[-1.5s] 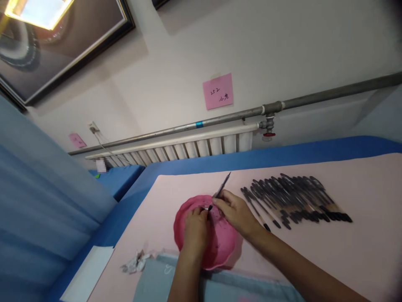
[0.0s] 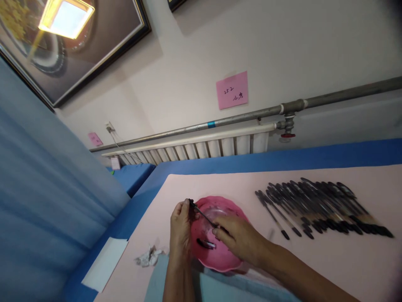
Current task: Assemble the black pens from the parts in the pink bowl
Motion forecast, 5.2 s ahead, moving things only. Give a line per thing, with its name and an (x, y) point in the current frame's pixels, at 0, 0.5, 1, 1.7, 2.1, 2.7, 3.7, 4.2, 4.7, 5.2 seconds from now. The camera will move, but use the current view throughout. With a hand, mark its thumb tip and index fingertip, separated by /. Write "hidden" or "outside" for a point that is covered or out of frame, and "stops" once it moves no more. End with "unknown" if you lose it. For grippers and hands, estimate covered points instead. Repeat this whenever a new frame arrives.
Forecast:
black pen with clear barrel: (209, 221) (210, 221) (214, 218) (226, 198) stops
left hand: (190, 198)/(193, 205) (194, 200)/(198, 204) (204, 202)/(207, 206) (230, 218)/(232, 230) (224, 210)/(231, 220) (229, 214)/(230, 221) (222, 209)/(228, 218) (225, 211)/(225, 218) (226, 213)/(229, 218) (226, 215)/(229, 222)
right hand: (215, 229)/(217, 236) (214, 228)/(219, 238) (215, 222)/(218, 227) (222, 204)/(229, 212) (223, 199)/(225, 207) (223, 199)/(226, 208) (224, 199)/(230, 206) (225, 198)/(230, 206) (223, 200)/(229, 208) (223, 202)/(228, 209)

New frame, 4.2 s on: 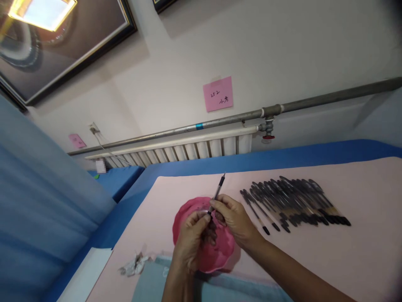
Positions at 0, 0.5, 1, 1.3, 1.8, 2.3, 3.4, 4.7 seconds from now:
black pen with clear barrel: (216, 195) (215, 196) (214, 196) (215, 196) (215, 198) (213, 199) (201, 210) (200, 214)
left hand: (211, 212)/(211, 218) (211, 214)/(215, 218) (212, 215)/(215, 222) (213, 217)/(216, 224) (203, 229)/(206, 229) (204, 229)/(209, 229) (185, 208)/(184, 203) (186, 209)/(185, 197)
right hand: (210, 199)/(216, 206) (209, 201)/(214, 208) (209, 202)/(214, 209) (211, 201)/(215, 208) (211, 201)/(216, 210) (211, 203)/(215, 210) (204, 218)/(199, 220) (204, 221)/(199, 224)

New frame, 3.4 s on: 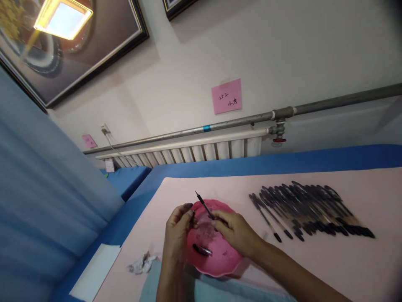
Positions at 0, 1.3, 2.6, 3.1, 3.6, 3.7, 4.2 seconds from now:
black pen with clear barrel: (209, 213) (208, 217) (215, 206) (217, 202) (206, 218) stops
small silver pen tip cone: hidden hidden hidden (198, 215) (178, 209) (180, 209) (181, 210)
left hand: (193, 210)/(192, 204) (194, 210)/(192, 199) (212, 225)/(215, 210) (201, 213)/(196, 209) (176, 206)/(175, 206) (178, 207)/(177, 207) (180, 208)/(179, 209)
right hand: (212, 221)/(207, 223) (212, 224)/(207, 227) (218, 217)/(212, 214) (216, 211)/(214, 210) (213, 221)/(205, 225) stops

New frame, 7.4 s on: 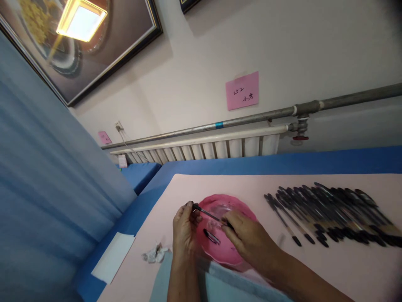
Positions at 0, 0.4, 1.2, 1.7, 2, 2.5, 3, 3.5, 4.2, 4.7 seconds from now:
black pen with clear barrel: (215, 217) (216, 218) (227, 216) (229, 207) (229, 205) (226, 207) (221, 212) (216, 220) (217, 222) (217, 224)
clear and black pen cap: (211, 237) (211, 237) (211, 237) (202, 217) (197, 205) (199, 209) (193, 209) (191, 210) (195, 211) (197, 206)
small silver pen tip cone: hidden hidden (213, 191) (222, 182) (209, 201) (208, 206) hidden hidden hidden hidden
left hand: (193, 201)/(192, 204) (195, 201)/(194, 204) (210, 215)/(209, 212) (214, 220)/(210, 220) (202, 205)/(201, 200) (204, 210)/(205, 204) (199, 208)/(195, 199) (198, 210)/(197, 206) (202, 209)/(202, 208) (194, 202)/(198, 200)
right hand: (223, 224)/(222, 230) (223, 223)/(224, 230) (224, 217)/(226, 223) (228, 207)/(224, 209) (233, 209)/(223, 203) (235, 208)/(226, 204) (234, 215)/(223, 213) (228, 224)/(219, 223) (228, 228)/(217, 230) (224, 228)/(222, 237)

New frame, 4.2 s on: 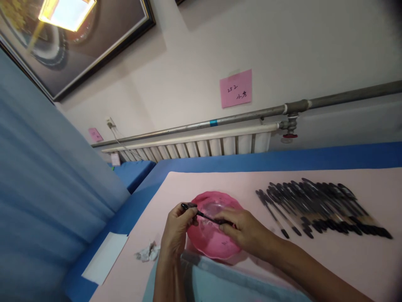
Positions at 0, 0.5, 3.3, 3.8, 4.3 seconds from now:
black pen with clear barrel: (210, 219) (211, 221) hidden outside outside
clear and black pen cap: (189, 208) (191, 203) outside outside outside
left hand: (197, 206)/(196, 205) (188, 199)/(192, 198) outside/(361, 263) (384, 296)/(338, 262) (382, 299)/(338, 265)

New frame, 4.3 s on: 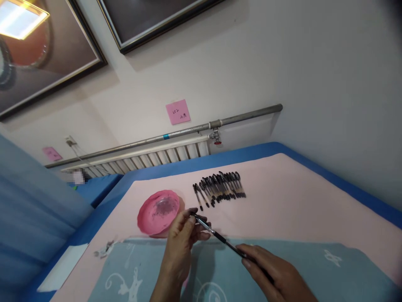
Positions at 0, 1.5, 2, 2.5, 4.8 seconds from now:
black pen with clear barrel: (239, 253) (242, 258) (233, 256) (235, 262) (242, 184)
clear and black pen cap: (202, 222) (202, 225) (209, 224) (211, 230) (240, 176)
left hand: (194, 214)/(196, 209) (195, 216)/(195, 211) (200, 218)/(203, 215) (205, 225)/(206, 223) (170, 225)/(173, 216)

